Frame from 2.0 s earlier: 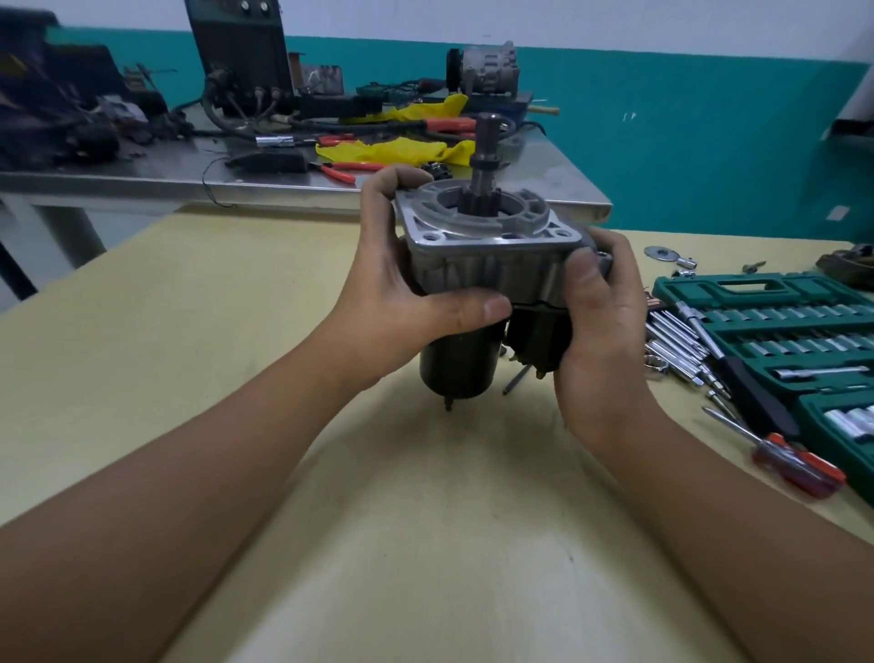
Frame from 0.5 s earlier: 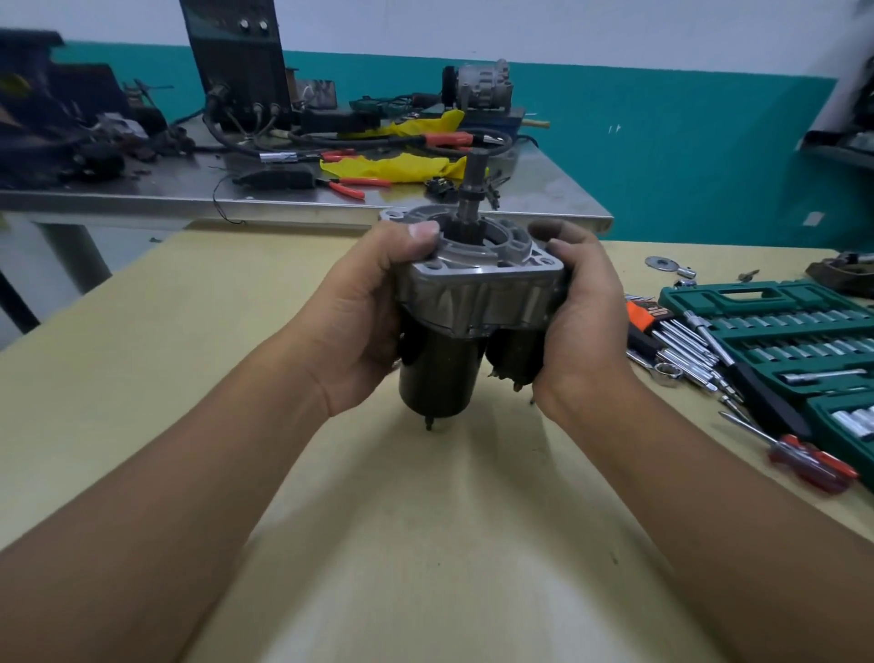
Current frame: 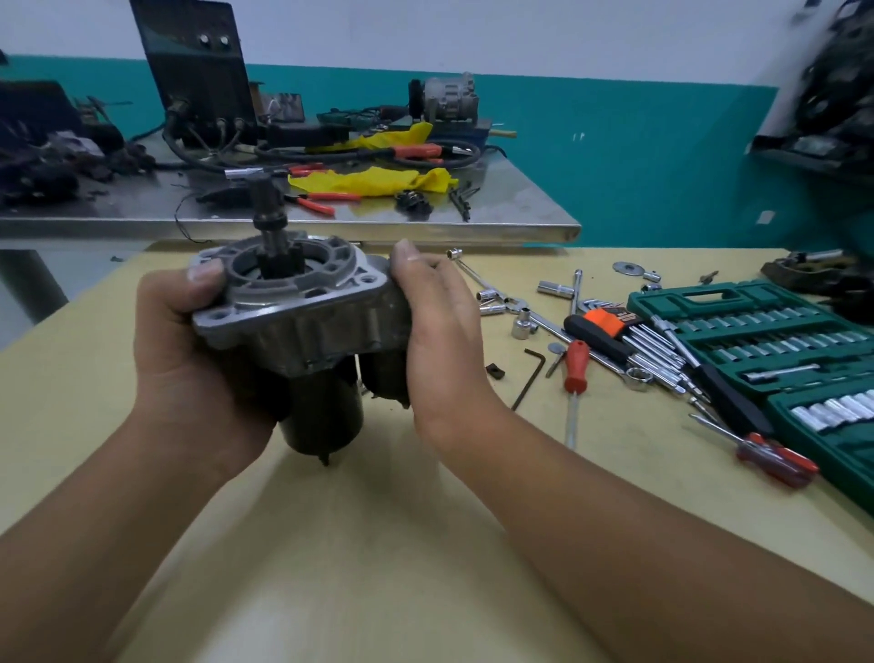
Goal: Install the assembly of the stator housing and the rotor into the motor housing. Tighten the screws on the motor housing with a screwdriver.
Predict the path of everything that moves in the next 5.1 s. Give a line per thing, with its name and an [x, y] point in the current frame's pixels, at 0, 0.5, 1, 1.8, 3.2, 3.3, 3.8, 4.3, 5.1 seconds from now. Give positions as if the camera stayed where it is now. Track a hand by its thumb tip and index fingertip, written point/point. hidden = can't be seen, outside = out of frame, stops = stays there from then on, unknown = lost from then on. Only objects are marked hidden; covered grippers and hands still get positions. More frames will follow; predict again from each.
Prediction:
starter motor with silver housing and black body: [314, 335] [320, 333] [302, 320] [265, 306] [270, 318] [272, 319] [270, 318] [269, 320] [263, 320]
long socket-head screw: hidden hidden hidden [410, 334] [262, 250] [259, 252] [271, 241] [259, 251] [285, 247]
right hand: [392, 252]/[375, 282] [420, 275]/[392, 263] [461, 220]/[431, 257] [418, 330]/[414, 318] [258, 218]/[218, 174] [255, 223]/[246, 178] [266, 196]/[248, 145] [248, 197]/[222, 145] [278, 198]/[262, 165]

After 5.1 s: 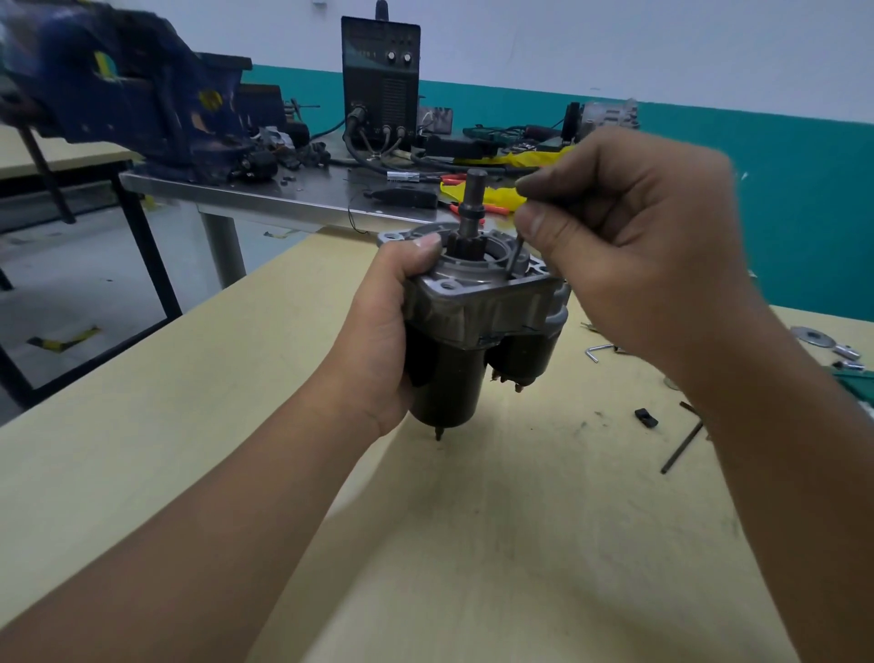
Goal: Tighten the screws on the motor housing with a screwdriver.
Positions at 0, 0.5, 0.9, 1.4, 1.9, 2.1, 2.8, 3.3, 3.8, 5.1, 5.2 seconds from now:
starter motor with silver housing and black body: [471, 319] [469, 318] [464, 318] [461, 316] [458, 316] [462, 315] [451, 312] [441, 312] [372, 290] [460, 318] [484, 341]
long socket-head screw: [515, 254] [514, 257] [492, 264] [483, 274] hidden hidden hidden hidden hidden hidden [467, 298]
long socket-head screw: hidden hidden hidden hidden hidden hidden hidden hidden hidden [612, 251] [613, 231]
left hand: [443, 243]/[492, 254] [429, 241]/[483, 253] [418, 241]/[482, 255] [411, 241]/[477, 257] [425, 235]/[478, 251] [499, 339]/[476, 285] [466, 345]/[474, 281] [462, 328]/[457, 271] [383, 295]/[369, 236] [457, 338]/[464, 280] [481, 360]/[497, 300]
right hand: [521, 208]/[524, 176] [517, 235]/[516, 206] [497, 235]/[486, 211] [503, 301]/[483, 282] [470, 330]/[492, 263] [472, 326]/[500, 268] [472, 320]/[474, 272] [499, 335]/[458, 267] [501, 378]/[470, 354] [618, 234]/[626, 213] [621, 216]/[630, 198]

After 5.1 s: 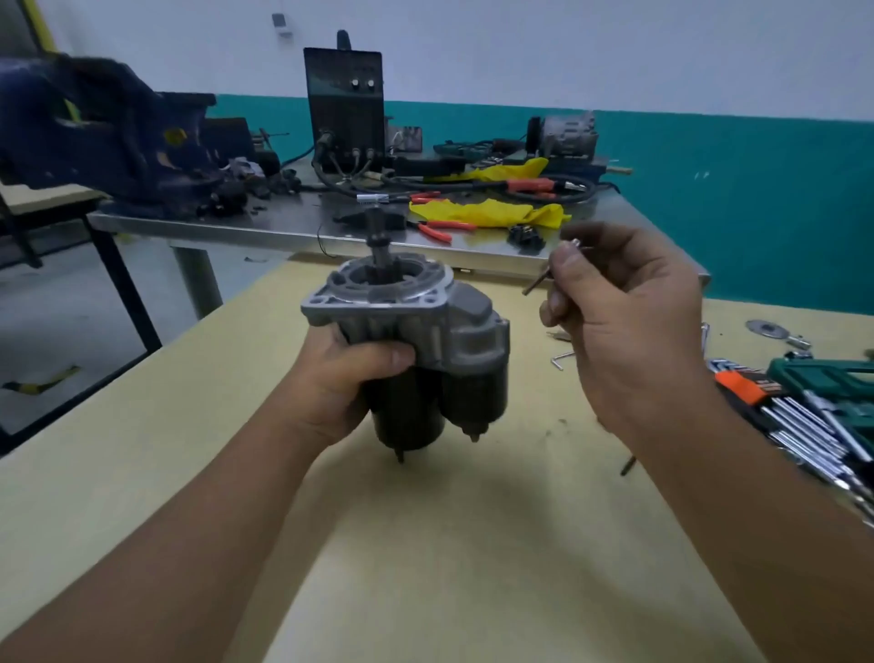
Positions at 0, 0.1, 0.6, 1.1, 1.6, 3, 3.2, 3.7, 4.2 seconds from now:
starter motor with silver housing and black body: [414, 342] [437, 363] [460, 396] [453, 390] [439, 377] [392, 324] [411, 313] [419, 314] [432, 314]
long socket-head screw: hidden [417, 323] [433, 381] [421, 368] [404, 344] hidden hidden hidden hidden
long socket-head screw: [548, 271] [542, 253] [523, 291] [521, 291] [489, 297] hidden hidden hidden hidden
left hand: [410, 363]/[418, 304] [432, 382]/[448, 322] [434, 415]/[442, 312] [423, 405]/[439, 316] [419, 385]/[433, 313] [367, 289]/[349, 200] [449, 316]/[390, 231] [441, 349]/[416, 250] [464, 343]/[438, 246]
right hand: [553, 255]/[557, 235] [548, 240]/[555, 223] [537, 273]/[540, 265] [534, 259]/[545, 237] [496, 298]/[490, 276] [411, 359]/[419, 276] [426, 350]/[439, 268] [401, 381]/[442, 262] [422, 372]/[450, 268]

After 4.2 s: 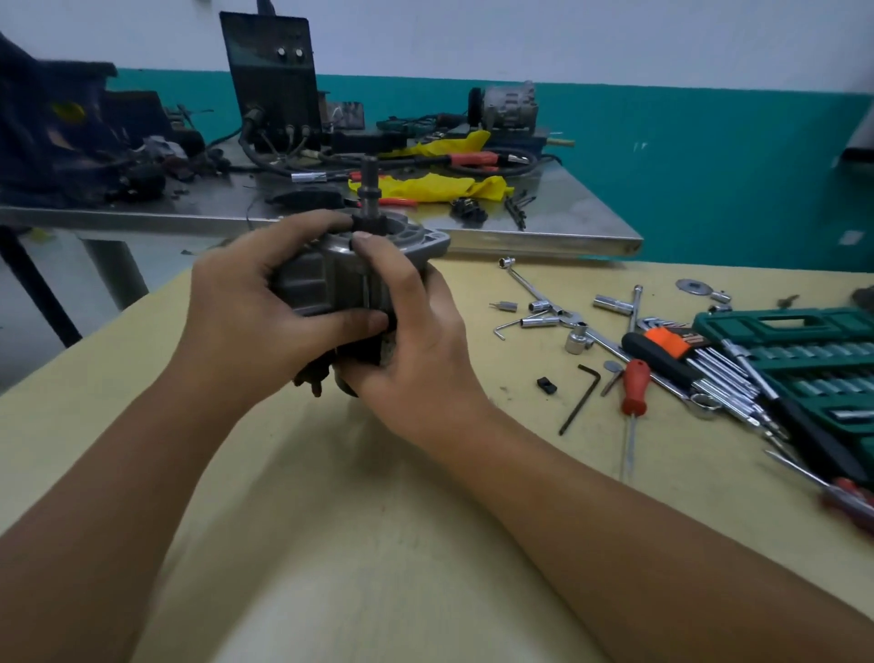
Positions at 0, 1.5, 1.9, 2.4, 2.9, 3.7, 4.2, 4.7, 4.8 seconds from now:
starter motor with silver housing and black body: [352, 287] [448, 300] [443, 300] [440, 302] [465, 305] [466, 304] [456, 302] [444, 302] [445, 302]
long socket-head screw: hidden [441, 250] [433, 253] [413, 258] [446, 260] [448, 260] [429, 256] [407, 256] [407, 256]
long socket-head screw: [612, 383] hidden [629, 283] [515, 232] [539, 241] [539, 236] [519, 245] hidden hidden
red-handled flat screwdriver: [634, 405] [689, 429] [700, 434] stops
left hand: [384, 315]/[351, 214] [455, 331]/[449, 208] [433, 329]/[437, 212] [414, 322]/[437, 212] [434, 324]/[465, 217] [433, 323]/[466, 215] [431, 309]/[454, 216] [418, 314]/[435, 223] [415, 313]/[435, 223]
right hand: [352, 351]/[367, 237] [601, 386]/[603, 383] [616, 283]/[615, 294] [523, 219]/[523, 217] [533, 228]/[551, 204] [538, 229]/[533, 196] [551, 256]/[512, 235] [496, 297]/[494, 241] [496, 293]/[495, 240]

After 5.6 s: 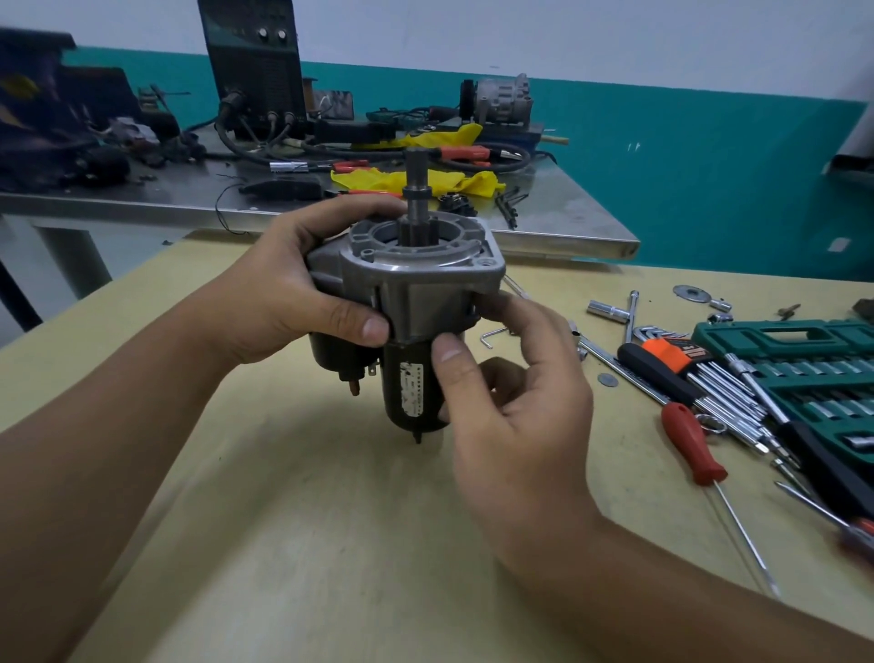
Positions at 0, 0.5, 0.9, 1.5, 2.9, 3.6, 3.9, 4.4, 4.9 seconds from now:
starter motor with silver housing and black body: [410, 310] [406, 307] [404, 307] [426, 316] [431, 322] [450, 320] stops
long socket-head screw: [366, 254] [351, 249] [344, 249] [390, 257] [410, 267] [457, 268] stops
black L-shaped hex key: [575, 427] [575, 427] [575, 427] [575, 427] [650, 241] [509, 145] [483, 133] [490, 105] [456, 125]
left hand: [381, 326]/[403, 224] [369, 333]/[399, 230] [340, 333]/[397, 224] [380, 332]/[426, 226] [423, 330]/[433, 208] [455, 337]/[462, 209] [457, 336]/[464, 211] [466, 327]/[469, 206] [462, 336]/[466, 222]
right hand: [446, 335]/[470, 285] [442, 349]/[453, 300] [472, 321]/[474, 311] [497, 319]/[527, 216] [652, 238]/[644, 240] [520, 113]/[510, 113] [476, 87]/[479, 98] [445, 149]/[473, 142] [404, 192]/[464, 172]

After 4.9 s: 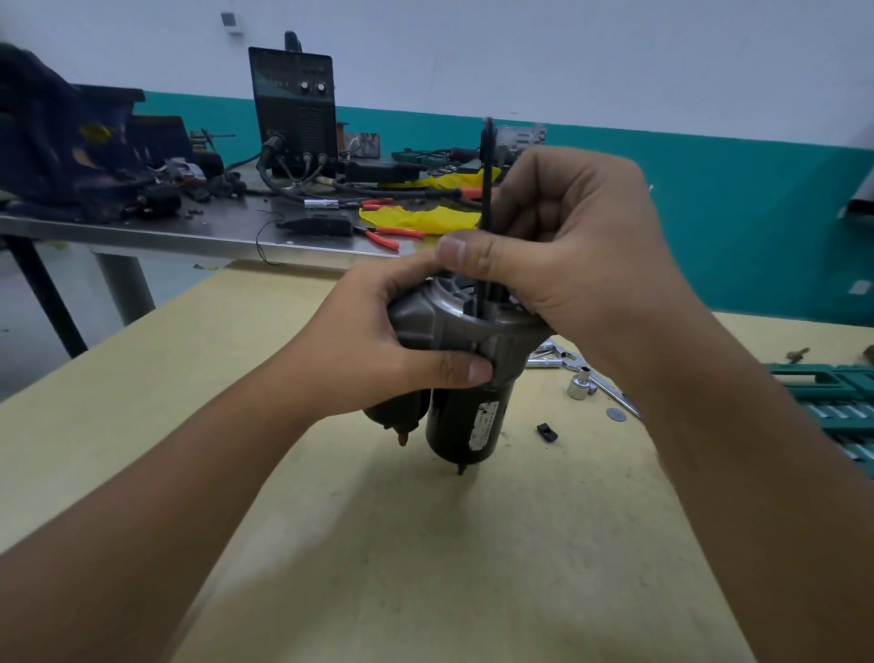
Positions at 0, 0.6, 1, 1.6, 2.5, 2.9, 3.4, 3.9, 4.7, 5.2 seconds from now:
black L-shaped hex key: [486, 212] [517, 211] [514, 203] [543, 204] [546, 206] [530, 203] [539, 209] [524, 205] [532, 204] [534, 199]
left hand: [483, 369]/[488, 273] [485, 372]/[495, 264] [490, 371]/[497, 265] [494, 370]/[501, 259] [494, 377]/[493, 259] [495, 378]/[497, 267] [502, 379]/[497, 262] [498, 378]/[492, 261] [505, 365]/[495, 269] [496, 370]/[481, 257]
right hand: [439, 250]/[489, 236] [465, 245]/[480, 212] [456, 244]/[492, 235] [479, 251]/[489, 231] [476, 260]/[490, 241] [468, 263]/[489, 247] [462, 255]/[495, 242] [468, 252]/[488, 236] [478, 231]/[465, 132] [519, 136]/[474, 133]

